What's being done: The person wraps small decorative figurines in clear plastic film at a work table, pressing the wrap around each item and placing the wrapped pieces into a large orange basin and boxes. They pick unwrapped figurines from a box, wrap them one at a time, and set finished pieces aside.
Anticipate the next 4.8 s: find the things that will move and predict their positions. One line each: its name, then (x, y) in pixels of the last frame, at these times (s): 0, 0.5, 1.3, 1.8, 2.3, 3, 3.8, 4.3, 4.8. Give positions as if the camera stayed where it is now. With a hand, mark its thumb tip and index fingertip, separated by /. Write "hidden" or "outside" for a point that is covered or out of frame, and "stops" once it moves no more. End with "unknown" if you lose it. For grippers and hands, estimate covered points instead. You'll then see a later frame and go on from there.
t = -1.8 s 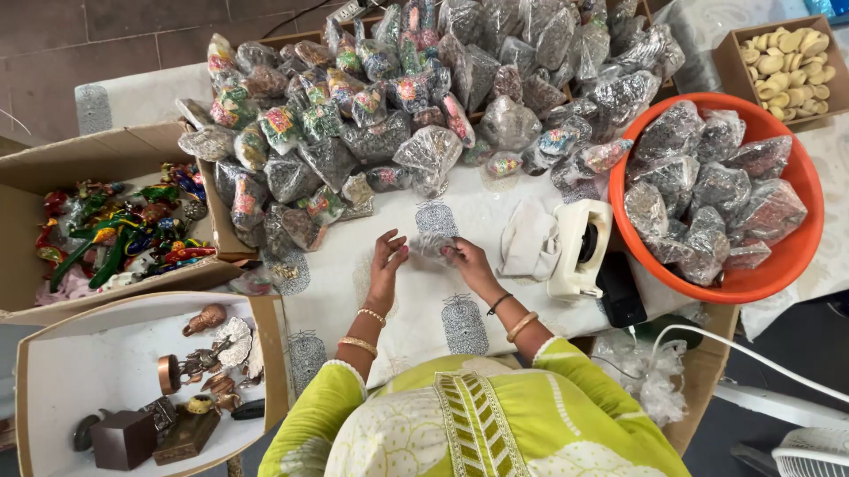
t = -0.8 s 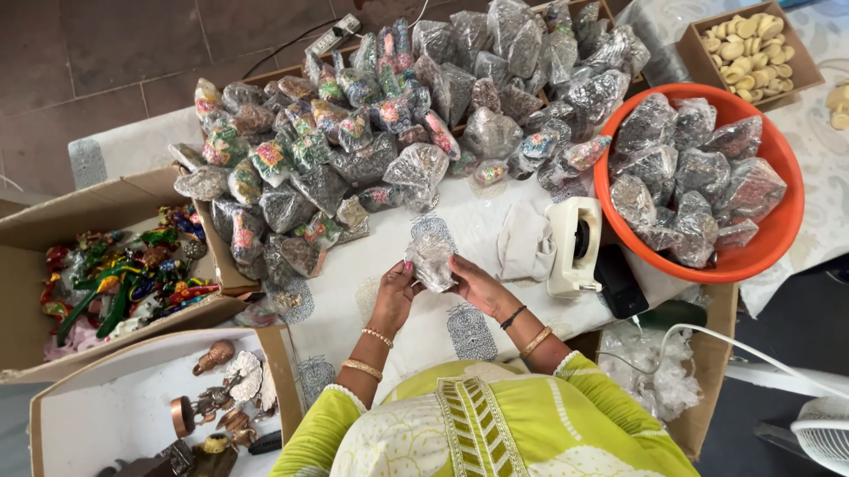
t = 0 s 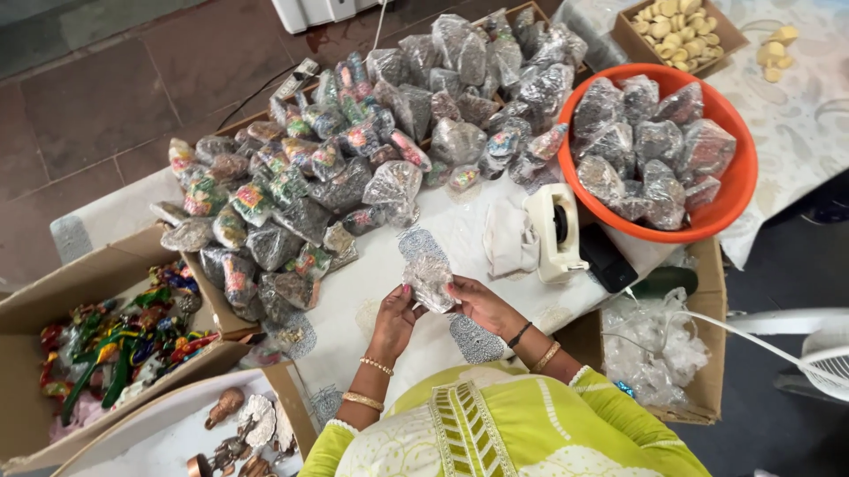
plastic-wrapped silver figurine: (428, 284) (458, 285) (635, 219) (764, 181) (734, 178) (726, 175) (693, 161) (721, 167) (721, 167)
left hand: (406, 286)/(423, 284) (430, 287)/(445, 285) (461, 273)/(468, 265) (443, 280)/(450, 272) (462, 273)/(468, 268) (457, 277)/(462, 272) stops
right hand: (450, 284)/(434, 283) (486, 287)/(473, 272) (641, 226)/(639, 215) (767, 193)/(765, 189) (739, 184)/(737, 178) (732, 179)/(728, 175) (701, 165)/(705, 158) (735, 189)/(746, 181) (717, 203)/(726, 196)

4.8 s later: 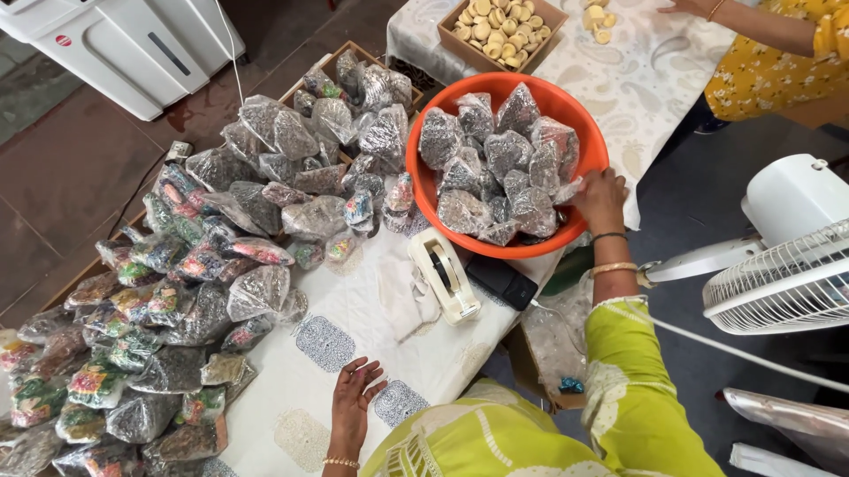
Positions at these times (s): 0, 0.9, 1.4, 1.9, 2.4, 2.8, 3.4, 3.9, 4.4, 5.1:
plastic-wrapped grey figurine: (533, 209) (533, 209) (544, 214) (550, 213) (548, 213) (545, 213) (555, 220) (540, 212) (536, 222) (536, 222)
left hand: (359, 370)/(367, 361) (429, 312)/(432, 306) (544, 227)/(553, 198) (546, 224)/(558, 189) (546, 218)/(544, 180) (545, 216)/(540, 181) (553, 220)/(567, 193) (512, 217)/(515, 194) (443, 333)/(444, 320) (384, 457)/(376, 432)
right hand: (579, 195)/(584, 186) (559, 227)/(561, 207) (556, 228)/(559, 213) (565, 229)/(571, 213) (571, 221)/(574, 207) (566, 219)/(569, 212) (587, 212)/(585, 202) (567, 226)/(564, 212) (553, 233)/(550, 215) (519, 286)/(524, 285)

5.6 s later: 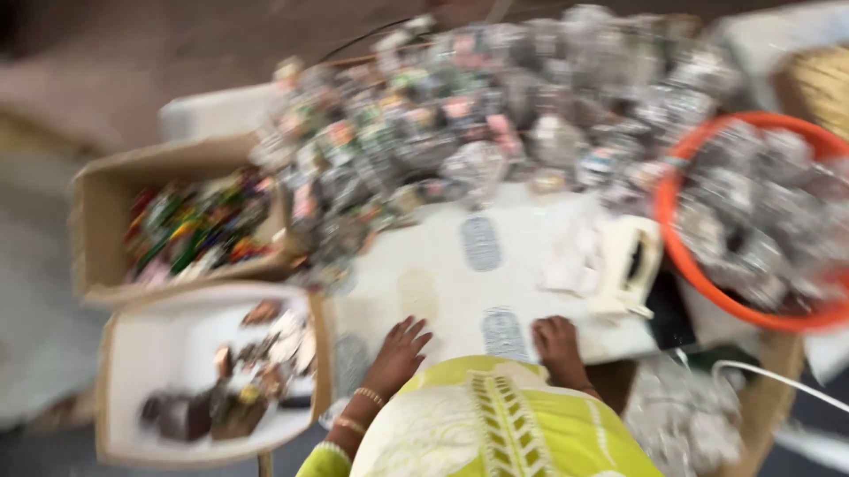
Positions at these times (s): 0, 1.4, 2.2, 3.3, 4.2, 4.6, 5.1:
silver peacock figurine: (284, 342) (235, 333) (386, 261) (421, 267) (442, 270) stops
left hand: (425, 355)/(430, 331) (215, 358)/(227, 348) (388, 281)/(367, 272) (410, 299)/(405, 297) (457, 311)/(454, 310) (475, 321)/(472, 320) (458, 325)/(455, 323)
right hand: (533, 335)/(534, 328) (546, 352)/(547, 346) (664, 450)/(672, 443) (699, 430)/(696, 431) (601, 428)/(610, 418) (582, 421)/(587, 427) (597, 425)/(603, 412)

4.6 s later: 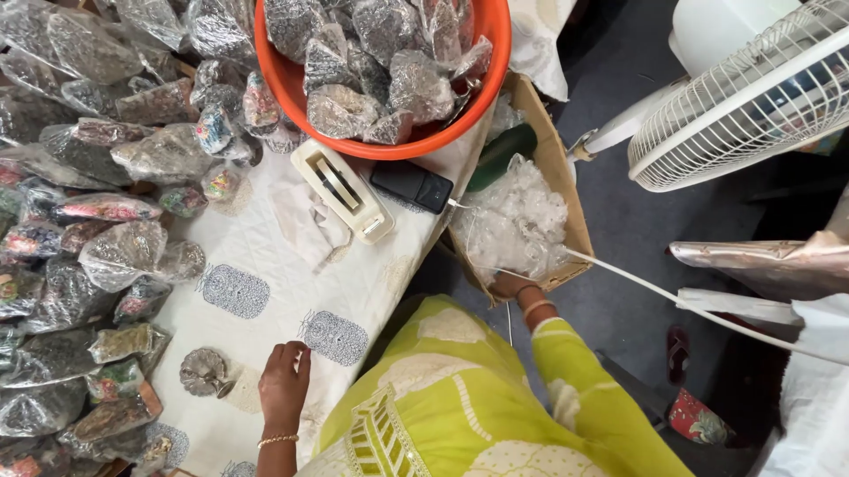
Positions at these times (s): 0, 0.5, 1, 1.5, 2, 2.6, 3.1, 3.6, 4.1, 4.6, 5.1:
clear plastic sheet: hidden hidden hidden hidden hidden (528, 207) (555, 219) (522, 204) (503, 205) (386, 226) (264, 289)
left hand: (306, 350)/(304, 350) (301, 365)/(299, 364) (306, 360)/(303, 360) (311, 371)/(308, 369) (312, 365)/(310, 363) (309, 358)/(306, 356) (354, 321)/(353, 317) (520, 219)/(520, 189) (499, 208)/(501, 200) (301, 206)/(312, 204) (189, 305)/(197, 298)
right hand: (488, 285)/(498, 282) (494, 281)/(490, 266) (483, 268)/(481, 254) (473, 258)/(477, 261) (493, 228)/(505, 209) (525, 203)/(534, 204) (558, 201)/(570, 204) (514, 208)/(523, 201) (495, 217)/(501, 200) (524, 223)/(532, 206) (485, 288)/(490, 285)

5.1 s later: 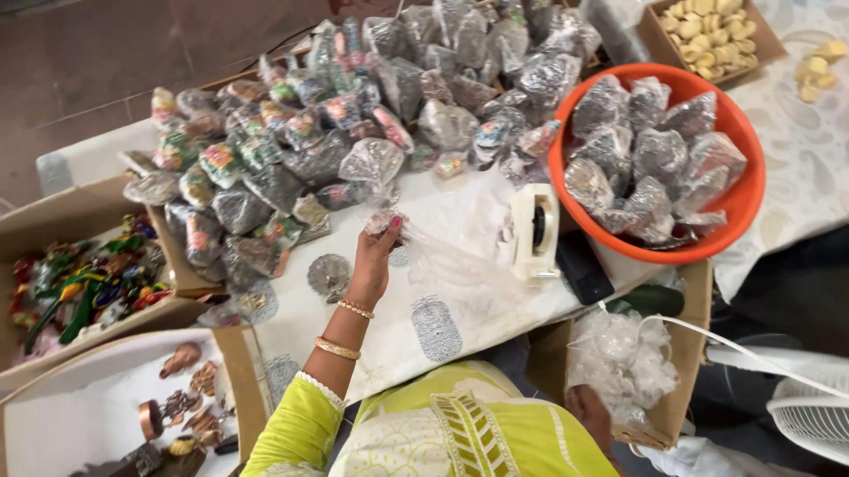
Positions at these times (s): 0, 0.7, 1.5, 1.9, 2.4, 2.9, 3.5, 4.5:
clear plastic sheet: (448, 254) (393, 262) (394, 249) (391, 259) (433, 270) (400, 274) (398, 281) (408, 262)
left hand: (397, 223)/(402, 222) (362, 242)/(361, 236) (348, 259)/(345, 263) (338, 261)/(340, 255) (357, 277)/(374, 259) (353, 271)/(360, 276) (356, 286)/(342, 287) (397, 324)/(386, 291)
right hand: (568, 392)/(572, 394) (426, 258)/(425, 256) (434, 221)/(442, 209) (406, 266)/(401, 250) (429, 254)/(424, 241) (437, 237)/(433, 241) (434, 235)/(432, 236) (439, 251)/(447, 236)

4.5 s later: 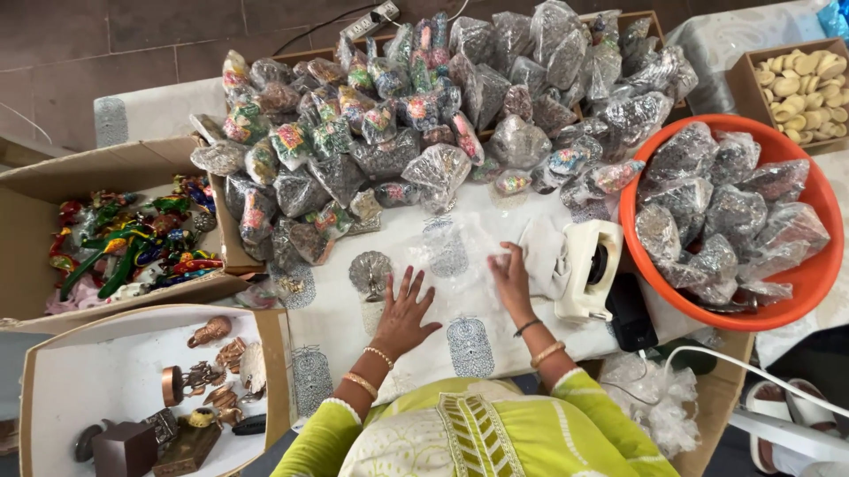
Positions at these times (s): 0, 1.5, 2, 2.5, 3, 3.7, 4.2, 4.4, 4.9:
clear plastic sheet: (458, 265) (455, 281) (461, 280) (460, 281) (462, 283) (460, 284) (464, 293) (463, 294) (452, 294)
white cloth: (544, 256) (544, 256) (544, 256) (544, 256) (544, 256) (544, 256) (544, 256) (544, 256) (504, 262)
left hand: (438, 326)/(432, 291) (446, 305)/(445, 274) (448, 316)/(434, 256) stops
right hand: (490, 259)/(501, 245) (464, 247)/(472, 231) (483, 230)/(483, 224) (483, 232)/(484, 230) (553, 208)/(547, 209) (486, 243)/(494, 230) (502, 299)/(509, 292) (505, 310)/(514, 300) (440, 276)/(437, 258)

